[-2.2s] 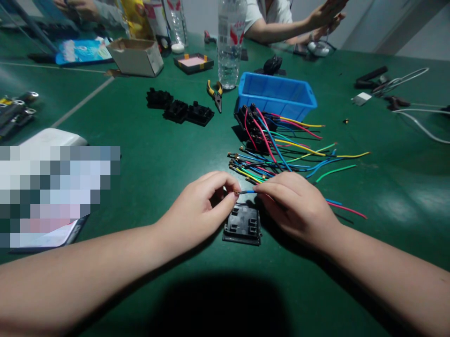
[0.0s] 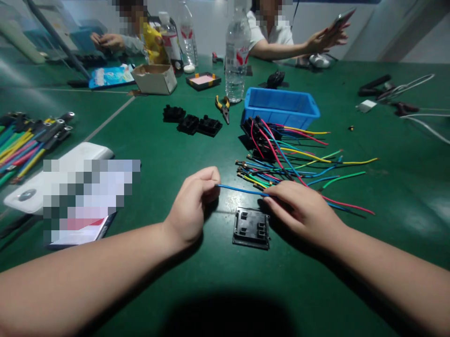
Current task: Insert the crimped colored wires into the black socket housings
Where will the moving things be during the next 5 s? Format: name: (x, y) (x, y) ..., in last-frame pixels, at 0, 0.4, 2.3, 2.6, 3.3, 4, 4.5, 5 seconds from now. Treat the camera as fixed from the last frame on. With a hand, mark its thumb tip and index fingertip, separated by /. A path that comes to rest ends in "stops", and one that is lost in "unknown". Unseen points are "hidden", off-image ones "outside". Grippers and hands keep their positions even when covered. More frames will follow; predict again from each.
long blue crimped wire: (260, 193) (266, 191) (277, 204) (277, 204) (277, 204) (268, 205) (261, 204) (290, 204)
short blue crimped wire: hidden hidden hidden hidden hidden (244, 183) (242, 166) (280, 221)
left hand: (216, 182)/(208, 197) (208, 173)/(205, 191) unknown
right hand: (267, 201)/(262, 201) (272, 197)/(267, 199) (291, 185)/(281, 179) (287, 188)/(291, 192) (286, 200)/(284, 203) (273, 207)/(266, 207) (267, 226)/(254, 217) (278, 237)/(287, 236)

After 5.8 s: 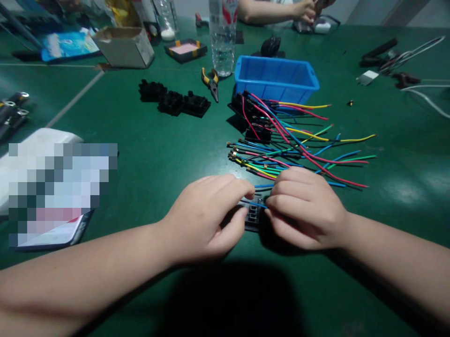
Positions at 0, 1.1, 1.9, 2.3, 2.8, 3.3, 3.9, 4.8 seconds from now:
black socket housing: (252, 214) (246, 211) (246, 204) stops
short blue crimped wire: (256, 204) (261, 190) (256, 191) (250, 194) (251, 197) (250, 202) stops
left hand: (242, 207)/(250, 202) (231, 215)/(256, 188) (242, 192)/(243, 192) (240, 193)/(238, 199) (237, 198)/(236, 206) stops
right hand: (265, 211)/(269, 217) (273, 191)/(274, 202) (265, 199)/(259, 197) (266, 201)/(254, 194) (265, 206)/(255, 203) (264, 210)/(253, 205) (263, 211)/(254, 207) (262, 208)/(258, 208)

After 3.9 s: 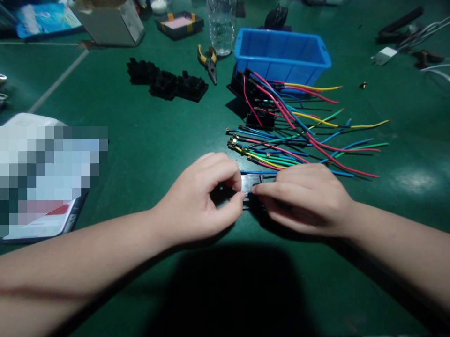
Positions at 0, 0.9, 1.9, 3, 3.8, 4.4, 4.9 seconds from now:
left hand: (240, 191)/(237, 196) (237, 189)/(236, 198) (246, 187)/(232, 200) (245, 188)/(230, 202) (231, 195)/(233, 193) (231, 197)/(235, 195) (231, 199)/(235, 196)
right hand: (266, 202)/(255, 198) (265, 199)/(260, 199) (268, 203)/(264, 207) (266, 205)/(253, 202) stops

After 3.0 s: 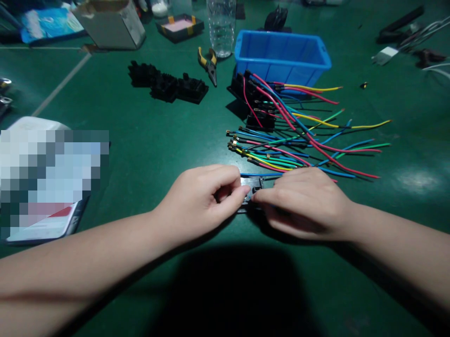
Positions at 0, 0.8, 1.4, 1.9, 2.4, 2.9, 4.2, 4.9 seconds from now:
left hand: (245, 190)/(230, 203) (231, 197)/(233, 195) (231, 198)/(235, 197) (231, 201)/(235, 197) (231, 199)/(234, 196) (232, 200)/(234, 197) (232, 201)/(234, 198) (241, 193)/(236, 191)

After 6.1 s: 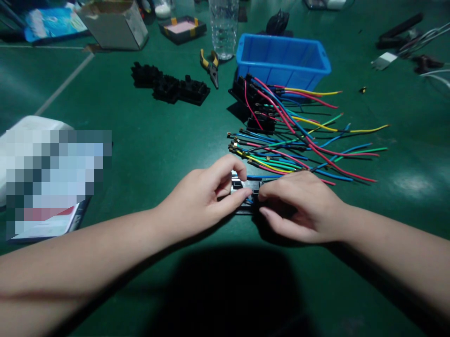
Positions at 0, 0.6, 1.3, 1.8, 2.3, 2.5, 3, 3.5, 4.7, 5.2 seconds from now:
short blue crimped wire: (251, 202) (254, 203) (252, 202) (252, 200) (251, 204) (251, 202) (250, 204) (253, 204) (248, 211) hidden
left hand: (247, 192)/(244, 184) (247, 190)/(245, 186) (248, 192)/(243, 182) (249, 189)/(243, 184) (249, 189)/(244, 184) (247, 191)/(245, 184) (247, 193)/(246, 185) (246, 193)/(244, 186) (251, 198)/(245, 188) (253, 208)/(245, 188)
right hand: (263, 212)/(259, 211) (262, 206)/(251, 195) (258, 206)/(247, 193) (259, 206)/(246, 193) stops

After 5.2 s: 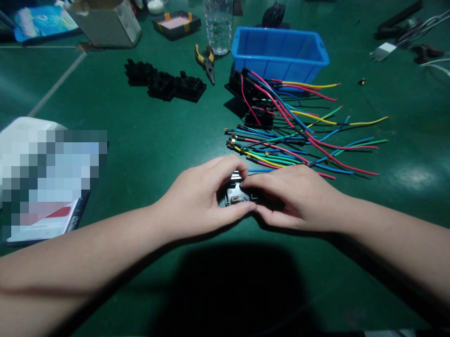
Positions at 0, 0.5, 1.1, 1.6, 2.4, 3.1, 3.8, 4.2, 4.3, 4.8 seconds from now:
long blue crimped wire: (263, 170) (263, 170) (259, 172) (256, 172) (260, 171) (257, 174) (256, 177) stops
left hand: (252, 204)/(244, 184) (250, 202)/(245, 184) (246, 187)/(244, 183) (245, 188)/(237, 170) (223, 167)/(229, 160) (234, 177)/(239, 172) (232, 180)/(239, 175) (231, 182)/(238, 175) (230, 183)/(238, 176) (231, 184)/(239, 179)
right hand: (255, 208)/(242, 191) (260, 204)/(244, 193) (269, 169)/(266, 168) (264, 173)/(262, 171) (268, 175)/(267, 176) (267, 181)/(261, 182) (266, 184)/(262, 187) stops

